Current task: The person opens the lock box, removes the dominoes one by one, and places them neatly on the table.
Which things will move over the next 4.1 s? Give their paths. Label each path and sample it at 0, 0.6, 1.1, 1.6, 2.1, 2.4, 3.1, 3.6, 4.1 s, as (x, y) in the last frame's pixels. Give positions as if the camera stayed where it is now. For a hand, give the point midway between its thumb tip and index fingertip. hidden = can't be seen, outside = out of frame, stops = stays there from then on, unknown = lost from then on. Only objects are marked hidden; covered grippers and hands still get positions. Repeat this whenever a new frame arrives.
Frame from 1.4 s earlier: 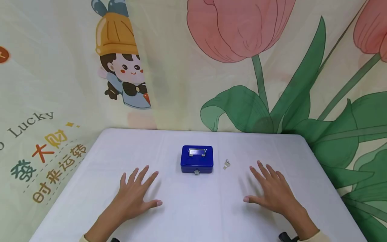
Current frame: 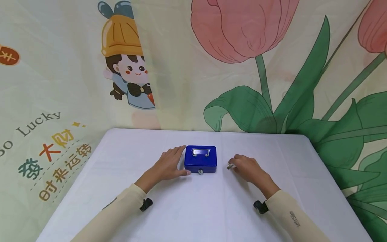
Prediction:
small silver keys on a ring: (230, 166) (230, 165) (230, 165) (229, 165) (230, 168) (230, 169) (226, 173) (217, 178) (213, 179)
right hand: (221, 166) (220, 165) (220, 166) (221, 166) (221, 169) (221, 171) (216, 174) (207, 179) (204, 181)

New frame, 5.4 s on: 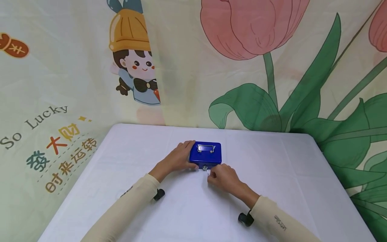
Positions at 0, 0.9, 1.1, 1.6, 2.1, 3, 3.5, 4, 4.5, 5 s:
right hand: (200, 178) (195, 176) (194, 176) (193, 176) (192, 175) (194, 174) stops

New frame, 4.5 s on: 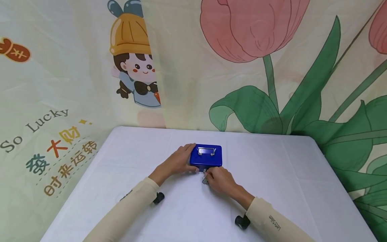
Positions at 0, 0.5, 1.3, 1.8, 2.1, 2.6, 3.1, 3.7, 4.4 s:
right hand: (196, 176) (196, 176) (198, 178) (198, 178) (199, 180) (208, 171) (209, 159) stops

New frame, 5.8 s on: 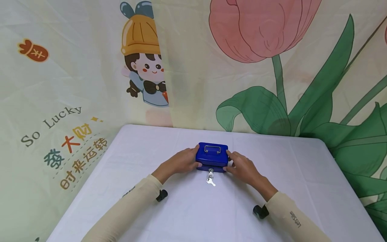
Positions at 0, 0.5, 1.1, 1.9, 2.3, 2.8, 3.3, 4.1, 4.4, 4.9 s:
blue lock box with hinged lid: (212, 156) (212, 155) (211, 155) (213, 152) (213, 151) (213, 150) (213, 149) stops
left hand: (190, 153) (190, 152) (190, 148) (190, 140) (190, 138) stops
right hand: (215, 159) (214, 157) (214, 153) (215, 145) (214, 143) stops

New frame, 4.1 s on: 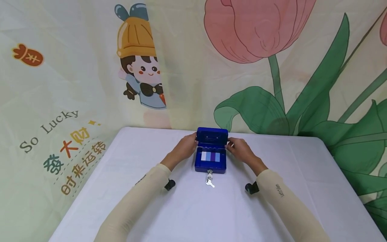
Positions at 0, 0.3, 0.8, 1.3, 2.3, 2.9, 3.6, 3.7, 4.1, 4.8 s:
left hand: (189, 137) (189, 137) (188, 138) (188, 142) (194, 154) (194, 155) stops
right hand: (215, 143) (215, 144) (215, 144) (216, 147) (203, 152) (196, 156) (194, 157) (193, 157) (193, 157) (191, 159)

